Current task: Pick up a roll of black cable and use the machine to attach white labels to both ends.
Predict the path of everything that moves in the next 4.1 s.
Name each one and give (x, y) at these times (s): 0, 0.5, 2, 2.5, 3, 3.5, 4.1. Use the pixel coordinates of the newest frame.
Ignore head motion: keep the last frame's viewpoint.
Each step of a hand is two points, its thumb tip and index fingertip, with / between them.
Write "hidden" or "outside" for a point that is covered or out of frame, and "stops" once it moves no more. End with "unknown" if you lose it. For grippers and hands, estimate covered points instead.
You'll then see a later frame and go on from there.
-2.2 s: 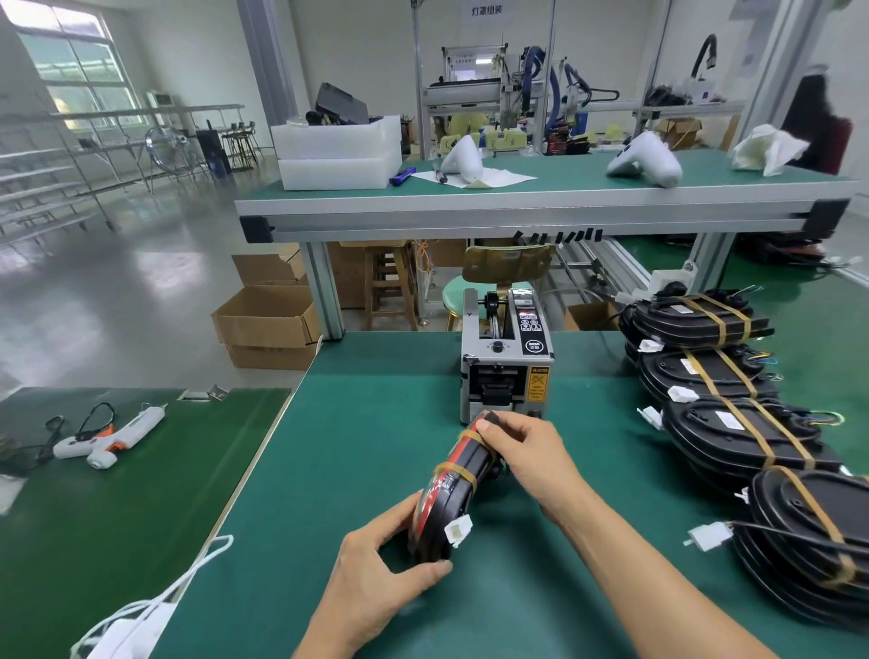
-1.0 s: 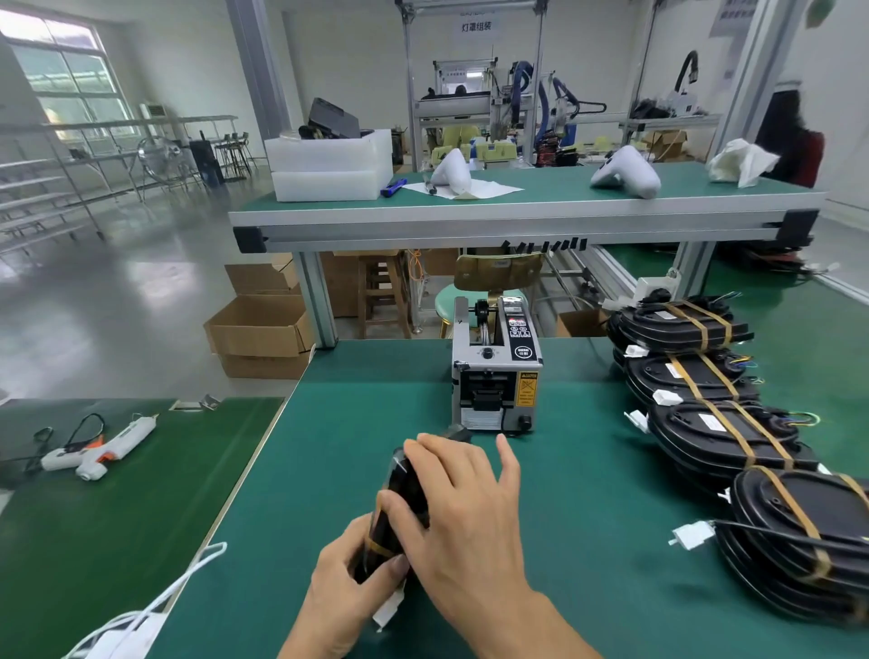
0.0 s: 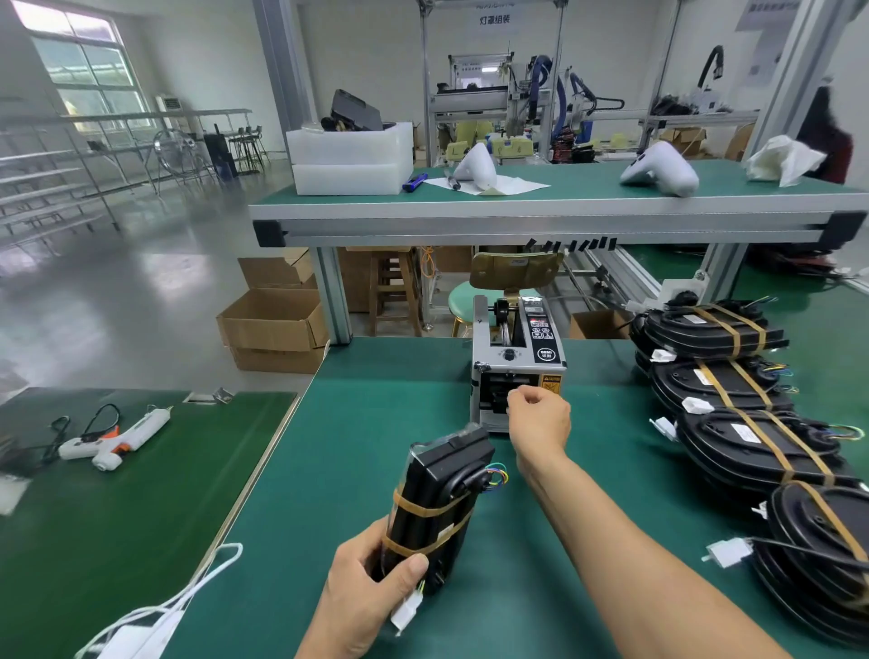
left hand: (426, 554)/(420, 517) (427, 555)/(424, 521) (428, 556)/(427, 530) stops
right hand: (515, 402)/(504, 405) (510, 392)/(511, 386) (462, 442)/(460, 452) (465, 444)/(461, 454) (464, 449)/(462, 462) (458, 440)/(459, 455) (461, 440)/(469, 444)

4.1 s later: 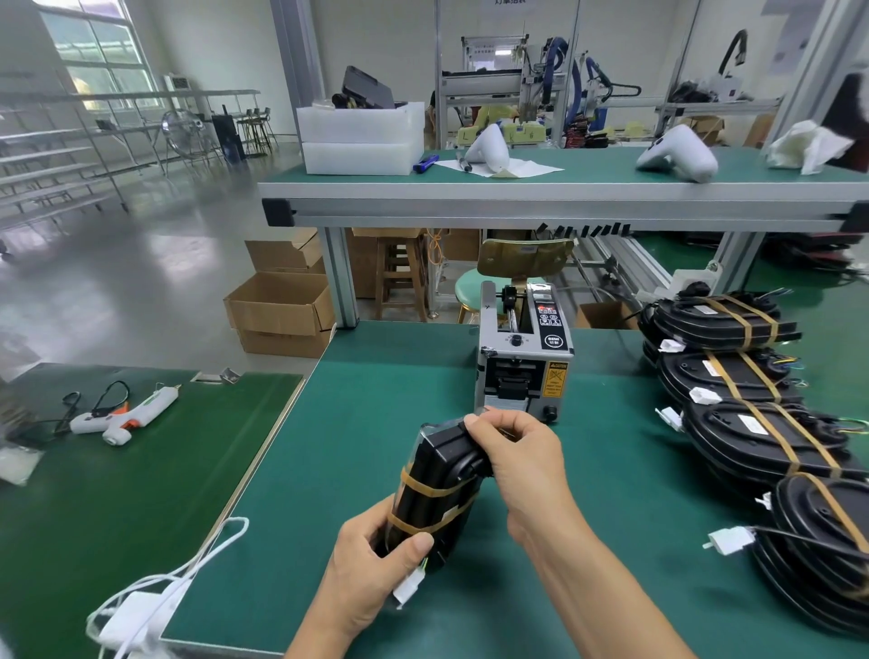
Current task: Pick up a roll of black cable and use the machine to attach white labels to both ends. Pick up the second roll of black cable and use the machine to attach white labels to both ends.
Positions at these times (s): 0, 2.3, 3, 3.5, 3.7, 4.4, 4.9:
black oval cable bundle with tan bands and white plug: (437, 489) hidden hidden (443, 359) stops

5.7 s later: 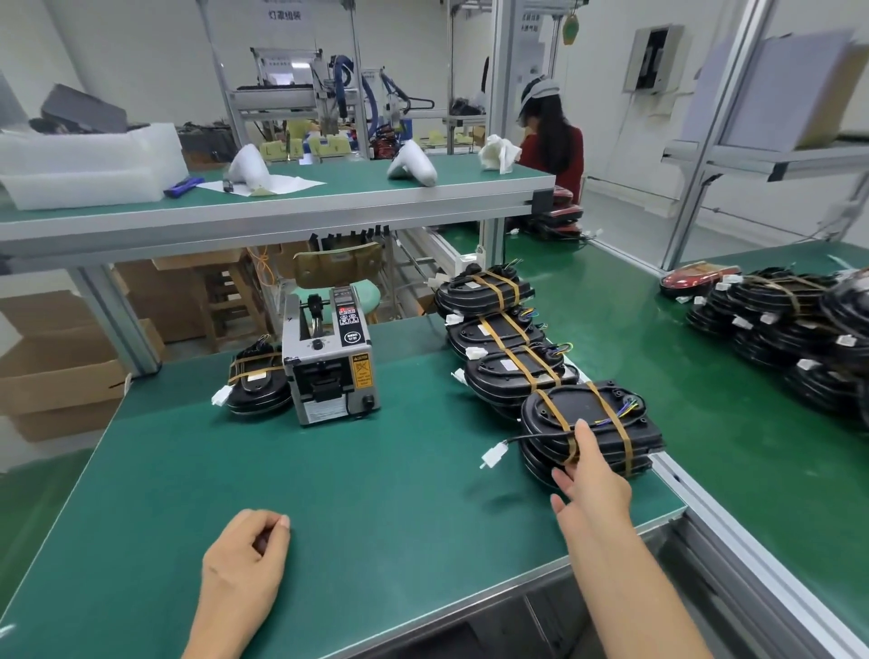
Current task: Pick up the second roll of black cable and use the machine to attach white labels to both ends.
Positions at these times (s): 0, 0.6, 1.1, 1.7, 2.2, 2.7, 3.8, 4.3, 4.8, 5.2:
black oval cable bundle with tan bands and white plug: (587, 421) (592, 415) (359, 405) (309, 489) (315, 494) (327, 490) stops
left hand: (283, 527)/(288, 537) (282, 527)/(286, 542) (233, 506)/(251, 497) (227, 527)/(227, 488) (231, 521)/(246, 494) (232, 519)/(249, 495) (232, 516)/(249, 494) (227, 519)/(246, 493) (233, 517)/(247, 494) (226, 520)/(246, 494)
right hand: (575, 422)/(570, 455) (573, 428)/(579, 448) (379, 430)/(368, 389) (330, 476)/(298, 458) (305, 463)/(292, 436) (346, 381)/(331, 380) (296, 406)/(298, 412) (233, 509)/(229, 519) (240, 505)/(241, 521) (243, 507)/(243, 518)

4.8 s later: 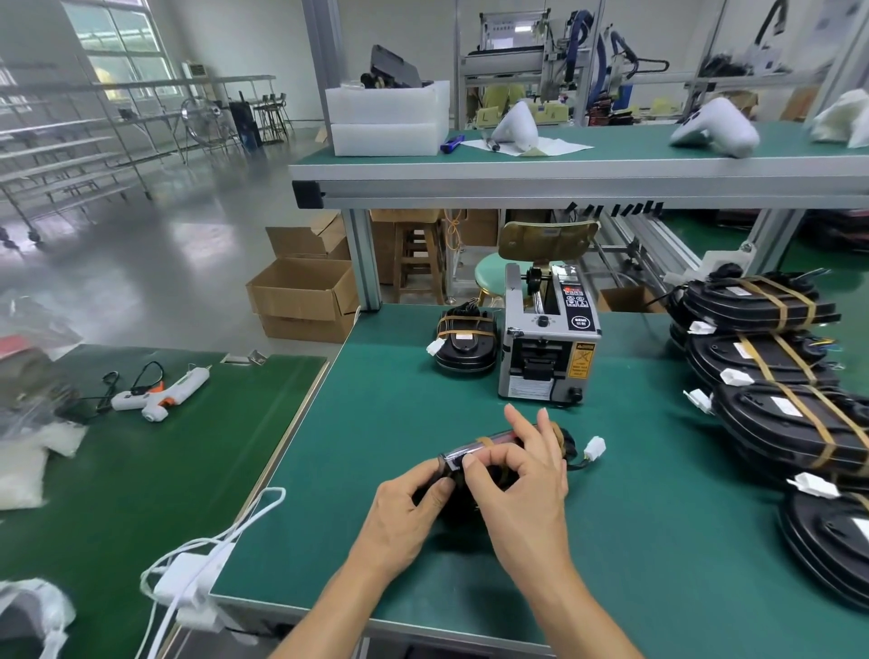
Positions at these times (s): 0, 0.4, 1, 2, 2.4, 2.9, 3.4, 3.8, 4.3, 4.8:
right hand: (467, 461)/(469, 477) (468, 463)/(470, 475) (463, 456)/(476, 468) (550, 375)/(551, 370) (548, 353)/(563, 363) (555, 405)/(555, 410) (543, 435)/(545, 445) (542, 434)/(543, 444) (543, 437)/(542, 439) (543, 434)/(553, 438)

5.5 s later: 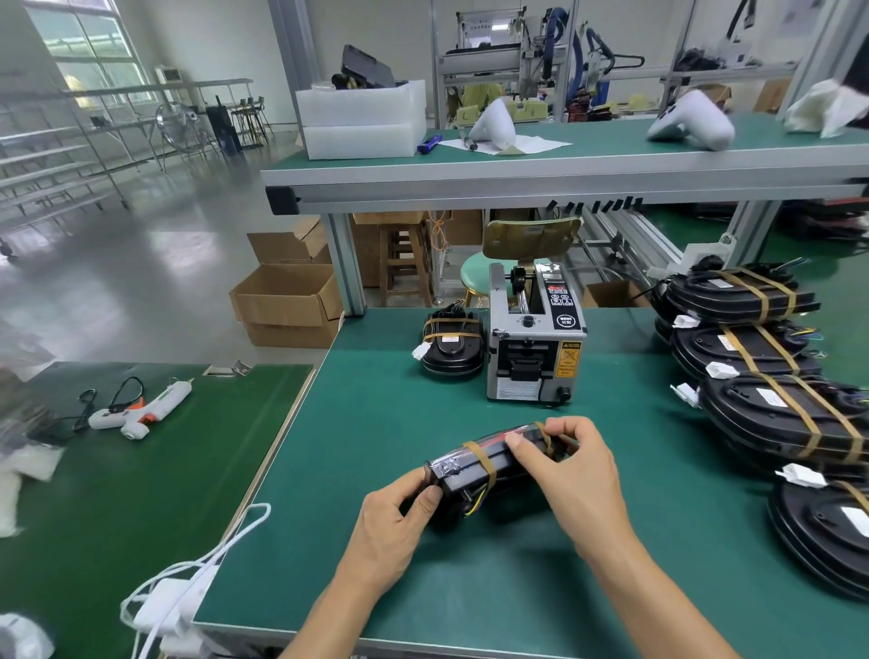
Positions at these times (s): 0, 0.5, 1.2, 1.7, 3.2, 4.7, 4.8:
black oval cable bundle with tan bands and white plug: (490, 466) (492, 463) (468, 455) (475, 453) stops
left hand: (441, 474)/(452, 455) (440, 477)/(453, 454) (457, 494)/(454, 459) stops
right hand: (512, 438)/(541, 432) (513, 442)/(528, 423) (447, 493)/(472, 400) (575, 393)/(564, 382) (556, 390)/(552, 391) (500, 415)/(502, 426) (499, 414)/(501, 424)

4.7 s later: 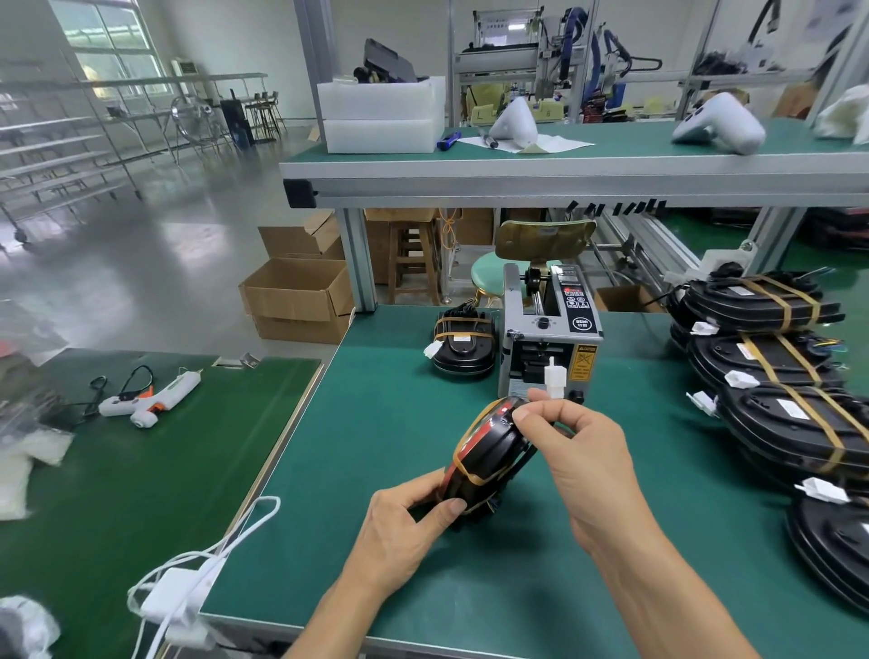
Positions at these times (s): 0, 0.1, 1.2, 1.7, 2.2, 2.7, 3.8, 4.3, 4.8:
black oval cable bundle with tan bands and white plug: (489, 455) (489, 455) (489, 455) (488, 457) (487, 454) (489, 453) (496, 475) (502, 472) (506, 480)
left hand: (462, 495)/(465, 469) (462, 494)/(465, 468) (463, 495)/(466, 470) (463, 497)/(467, 475) (464, 493)/(466, 468) (464, 492)/(466, 466) (474, 540)/(471, 481) (483, 540)/(475, 493) (482, 543)/(475, 483)
right hand: (516, 417)/(518, 428) (515, 416)/(518, 427) (509, 408)/(519, 396) (507, 410)/(518, 400) (517, 439)/(534, 371) (485, 442)/(500, 393) (432, 548)/(459, 435) (550, 376)/(555, 368) (539, 370)/(557, 362)

